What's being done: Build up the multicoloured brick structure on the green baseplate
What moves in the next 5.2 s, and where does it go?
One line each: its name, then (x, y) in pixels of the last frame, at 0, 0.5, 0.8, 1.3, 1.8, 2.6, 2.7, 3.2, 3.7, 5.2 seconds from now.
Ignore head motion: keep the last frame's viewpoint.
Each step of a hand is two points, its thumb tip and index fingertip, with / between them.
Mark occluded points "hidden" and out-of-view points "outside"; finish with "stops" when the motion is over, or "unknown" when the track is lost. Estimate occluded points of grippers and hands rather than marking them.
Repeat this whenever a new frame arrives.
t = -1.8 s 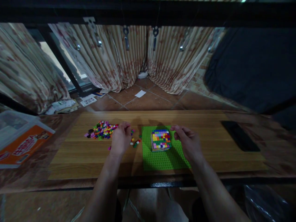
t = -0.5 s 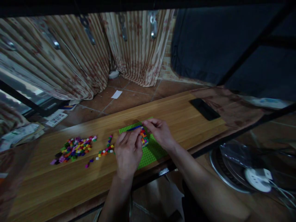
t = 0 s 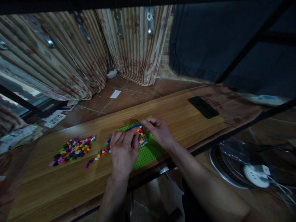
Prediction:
small pink brick: hidden hidden hidden hidden hidden hidden hidden hidden (113, 136) (135, 134)
left hand: (137, 137)/(138, 131) (139, 135)/(139, 127) (139, 134)/(141, 128) (138, 136)/(141, 128) (127, 136)/(124, 127) (109, 139)/(111, 138) (109, 139)/(112, 138) (117, 136)/(116, 133) (112, 137)/(114, 136) (124, 131)/(126, 135)
right hand: (142, 121)/(142, 127) (142, 121)/(142, 127) (142, 121)/(142, 127) (142, 121)/(141, 127) (142, 122)/(142, 127) (144, 122)/(143, 126) (144, 122)/(143, 125) (143, 121)/(143, 125) (142, 122)/(142, 125) (138, 135)/(134, 135)

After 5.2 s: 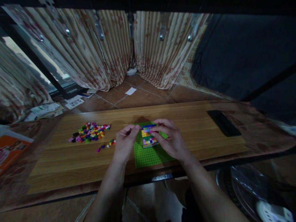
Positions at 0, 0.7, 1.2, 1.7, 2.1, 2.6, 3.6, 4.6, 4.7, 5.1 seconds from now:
small green brick: hidden hidden hidden hidden (130, 131) (136, 128) hidden hidden hidden hidden
left hand: (141, 126)/(141, 130) (148, 131)/(142, 121) (147, 131)/(142, 123) (147, 129)/(142, 123) (127, 121)/(134, 122) (120, 118)/(139, 116) (145, 131)/(142, 125) (127, 141)/(126, 136) (130, 142)/(132, 140) (128, 140)/(130, 141)
right hand: (153, 133)/(150, 132) (154, 132)/(150, 130) (152, 129)/(150, 126) (152, 129)/(149, 125) (157, 125)/(154, 123) (144, 133)/(141, 128) (149, 133)/(149, 131) (155, 127)/(157, 124) (157, 125)/(158, 123) (158, 124)/(158, 123)

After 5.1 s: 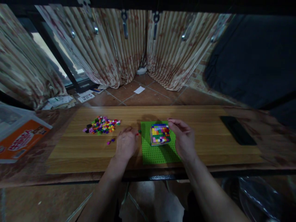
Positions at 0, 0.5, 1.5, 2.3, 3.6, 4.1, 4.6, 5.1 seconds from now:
small red brick: hidden (151, 129) (158, 129) hidden hidden hidden hidden hidden
small white brick: hidden hidden (149, 133) hidden hidden hidden (143, 125) (152, 132)
left hand: (137, 136)/(139, 138) (149, 133)/(150, 128) (153, 130)/(153, 129) (155, 129)/(151, 133) (158, 129)/(152, 128) (159, 128)/(153, 127) (147, 127)/(146, 121) (154, 133)/(153, 123)
right hand: (170, 124)/(170, 122) (154, 133)/(152, 128) (159, 132)/(157, 130) (159, 131)/(156, 129) (159, 128)/(158, 127) (159, 127)/(158, 127) (158, 129)/(156, 126) (153, 134)/(150, 133)

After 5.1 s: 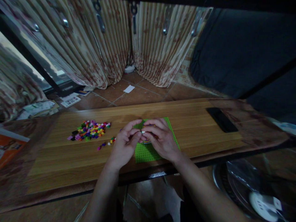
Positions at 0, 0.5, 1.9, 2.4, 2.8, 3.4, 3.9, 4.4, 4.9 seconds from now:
small white brick: (143, 132) (161, 119) (144, 129) (145, 128) (146, 128) (148, 129) hidden hidden hidden
left hand: (145, 133)/(143, 122) (142, 130)/(139, 130) (144, 128)/(144, 132) (145, 128)/(144, 132) (145, 129)/(144, 132) (141, 127)/(139, 131) (145, 128)/(143, 133) (145, 129)/(144, 133) (143, 127)/(142, 131)
right hand: (144, 134)/(141, 133) (161, 121)/(161, 119) (146, 130)/(143, 128) (147, 130)/(145, 128) (148, 131)/(144, 129) (153, 126)/(149, 124) (149, 130)/(144, 129) (148, 131)/(142, 130) (148, 131)/(141, 130)

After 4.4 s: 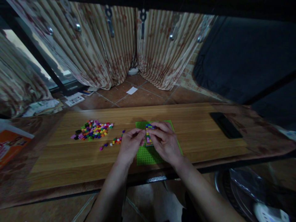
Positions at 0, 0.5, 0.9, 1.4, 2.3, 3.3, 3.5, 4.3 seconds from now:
small green brick: hidden hidden (143, 127) (148, 130) hidden hidden hidden hidden
left hand: (148, 131)/(146, 136) (146, 129)/(144, 133) (143, 128)/(144, 126) (148, 130)/(149, 129) (145, 130)/(145, 129) (148, 130)/(148, 129) (148, 131)/(148, 130) unknown
right hand: (151, 133)/(145, 132) (151, 134)/(144, 133) (155, 131)/(150, 126) (150, 132)/(148, 132) (152, 131)/(149, 132) (153, 133)/(149, 133) (153, 133)/(149, 133) (126, 145)/(125, 135)

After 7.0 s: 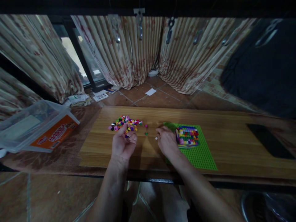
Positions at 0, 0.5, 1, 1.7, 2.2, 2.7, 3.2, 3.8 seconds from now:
handful of small multicoloured bricks: (127, 135) (122, 142) (129, 138) (125, 139) (131, 139) (117, 140) (124, 139) (157, 136)
small magenta brick: (146, 126) (146, 126) (146, 126) (146, 126) (146, 126) (146, 126) (135, 136) (196, 127)
left hand: (128, 126)/(129, 125) (120, 127)/(121, 123) (131, 129)/(133, 128) (129, 130)/(129, 129) (133, 131)/(134, 128) (118, 127)/(120, 130) (126, 131)/(126, 130) (154, 126)/(156, 129)
right hand: (159, 133)/(155, 132) (159, 133)/(156, 132) (156, 136)/(154, 137) (145, 134)/(142, 137) (136, 130)/(131, 129) (145, 129)/(141, 130) (136, 137)/(135, 138) (198, 130)/(196, 127)

